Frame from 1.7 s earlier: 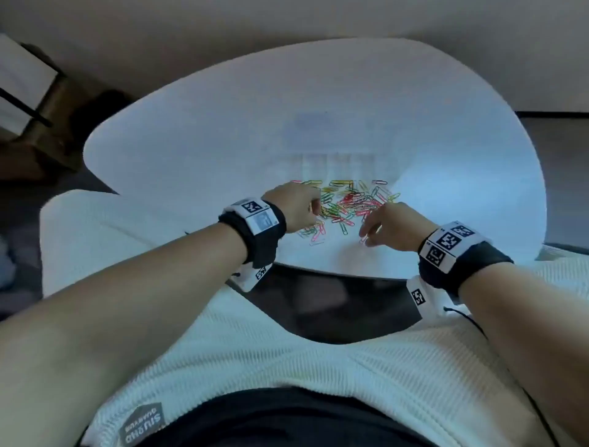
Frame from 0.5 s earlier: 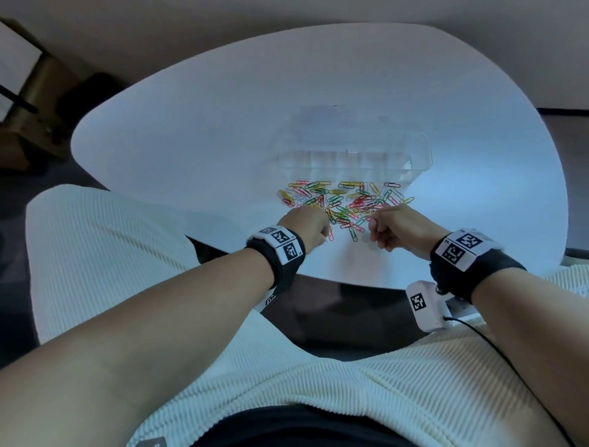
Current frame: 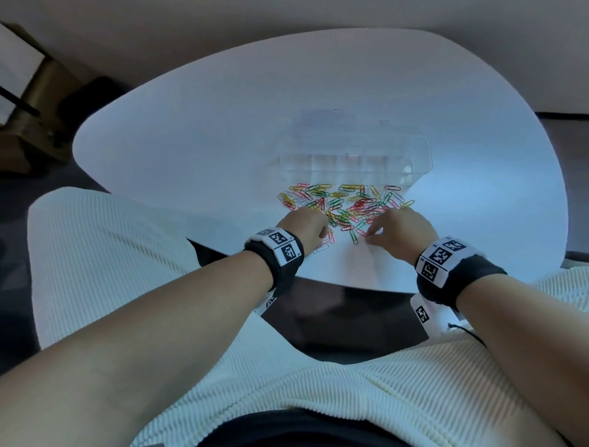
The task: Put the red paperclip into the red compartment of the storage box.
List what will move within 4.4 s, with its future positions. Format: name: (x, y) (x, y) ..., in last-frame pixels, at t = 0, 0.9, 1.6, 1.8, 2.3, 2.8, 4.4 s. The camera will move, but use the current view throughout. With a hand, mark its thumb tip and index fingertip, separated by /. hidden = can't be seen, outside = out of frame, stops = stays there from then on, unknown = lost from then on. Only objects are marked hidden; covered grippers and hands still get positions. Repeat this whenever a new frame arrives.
left hand: (317, 235)/(322, 235) (321, 218)/(321, 211) (330, 231)/(328, 240) (330, 235)/(324, 237) (374, 134)/(360, 155) (398, 140)/(401, 147) (395, 238)/(390, 241)
right hand: (366, 236)/(367, 236) (401, 198)/(407, 198) (379, 172)/(401, 191) (378, 175)/(395, 195) (429, 145)/(442, 157) (421, 129)/(413, 143) (413, 231)/(420, 227)

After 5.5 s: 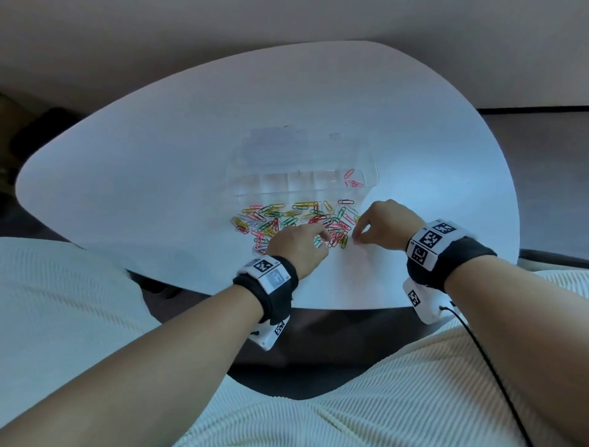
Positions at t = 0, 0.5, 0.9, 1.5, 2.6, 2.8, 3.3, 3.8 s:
pink paperclips: hidden hidden (326, 220) (312, 218) hidden hidden hidden hidden
left hand: (323, 242)/(330, 240) (324, 236)/(322, 241) (331, 219)/(329, 222) (311, 216)/(305, 219) (341, 168)/(335, 174) (350, 145)/(351, 154) (351, 128)/(356, 131) (293, 245)/(295, 243)
right hand: (357, 238)/(353, 240) (353, 249)/(350, 240) (352, 249)/(351, 241) (367, 198)/(377, 196) (377, 127)/(374, 146) (393, 116)/(391, 130) (405, 112)/(388, 125) (354, 213)/(357, 206)

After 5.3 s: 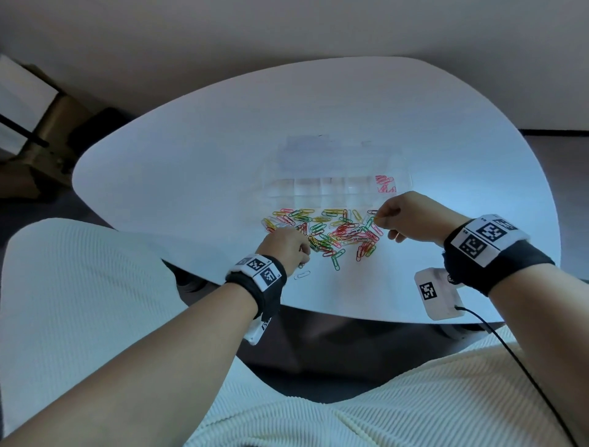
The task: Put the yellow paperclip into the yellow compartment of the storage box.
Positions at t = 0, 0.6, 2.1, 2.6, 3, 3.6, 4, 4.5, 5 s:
yellow paperclips: hidden (378, 223) hidden hidden hidden (357, 212) (365, 197) (376, 177) (359, 185)
left hand: (306, 255)/(308, 254) (303, 228)/(304, 230) (313, 241)/(310, 241) (303, 219)/(301, 225) (299, 223)/(317, 219) (303, 228)/(315, 233) (327, 191)/(331, 199) (350, 163)/(355, 177) (359, 149)/(352, 159)
right hand: (379, 221)/(380, 227) (378, 215)/(369, 226) (352, 240)/(356, 239) (357, 240)/(357, 240) (351, 241)/(357, 242) (359, 210)/(359, 215) (388, 165)/(402, 180) (406, 133)/(379, 170) (404, 134)/(386, 148)

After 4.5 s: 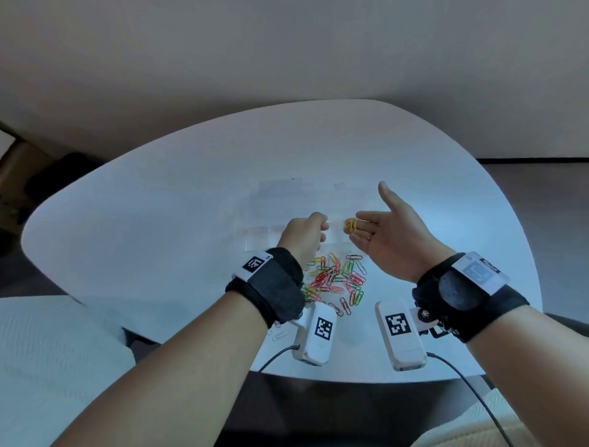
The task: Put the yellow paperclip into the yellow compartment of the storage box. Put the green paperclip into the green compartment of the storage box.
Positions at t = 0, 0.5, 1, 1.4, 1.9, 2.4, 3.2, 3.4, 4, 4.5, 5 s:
yellow paperclips: (351, 225) (335, 231) stops
left hand: (323, 214)/(330, 228) (330, 200)/(326, 207) (315, 285)/(318, 284) (336, 315)/(344, 308) (327, 315)/(336, 304) (279, 284)/(295, 287) (307, 309)/(306, 307) (305, 309)/(305, 309) (294, 281)/(291, 294) (288, 255)/(297, 259) (300, 247)/(287, 258)
right hand: (376, 185)/(353, 218) (374, 187)/(357, 199) (344, 294)/(345, 295) (367, 289)/(367, 288) (349, 303)/(354, 303) (350, 304)/(354, 302) (350, 300)/(351, 301) (339, 309)/(351, 304) (352, 270)/(361, 274) (346, 285)/(338, 278) (344, 246)/(339, 252)

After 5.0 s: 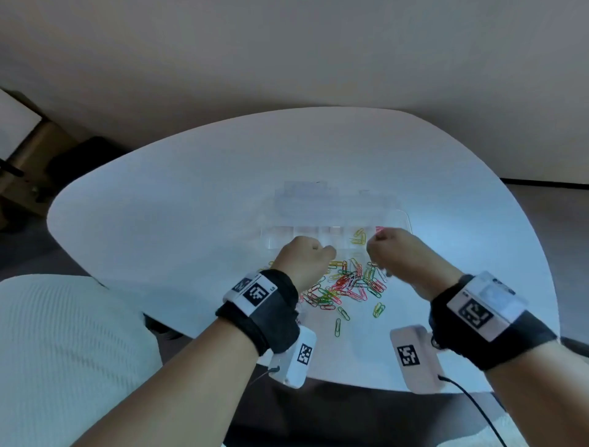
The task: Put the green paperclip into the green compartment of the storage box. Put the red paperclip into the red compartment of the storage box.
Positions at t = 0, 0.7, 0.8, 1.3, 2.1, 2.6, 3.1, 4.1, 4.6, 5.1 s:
left hand: (330, 250)/(319, 260) (336, 196)/(330, 213) (338, 197)/(331, 211) (287, 296)/(283, 296) (278, 310)/(283, 309) (278, 306)/(284, 309) (284, 306)/(285, 309) (277, 269)/(276, 276) (300, 278)/(297, 287) (293, 301)/(300, 301)
right hand: (374, 252)/(370, 258) (368, 223)/(364, 222) (369, 239)/(362, 236) (327, 308)/(318, 306) (337, 312)/(333, 318) (333, 318)/(338, 323) (331, 294)/(322, 287) (306, 286)/(309, 290) (328, 283)/(334, 293) (380, 277)/(383, 269)

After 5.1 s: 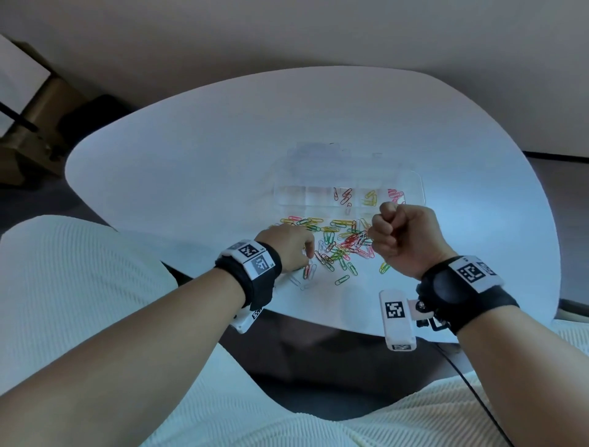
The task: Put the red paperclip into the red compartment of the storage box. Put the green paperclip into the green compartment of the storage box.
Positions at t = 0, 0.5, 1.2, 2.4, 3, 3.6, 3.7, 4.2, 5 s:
left hand: (305, 254)/(312, 254) (334, 249)/(330, 245) (318, 248)/(317, 251) (339, 173)/(341, 169) (360, 173)/(362, 175) (364, 254)/(368, 249) (367, 251)/(369, 244) (364, 243)/(368, 241) (359, 245)/(367, 238)
right hand: (393, 229)/(397, 221) (348, 247)/(357, 256) (356, 235)/(364, 242) (391, 149)/(383, 158) (398, 221)/(397, 226) (392, 245)/(388, 243) (393, 246)/(390, 244) (391, 250)/(399, 253) (389, 253)/(404, 252)

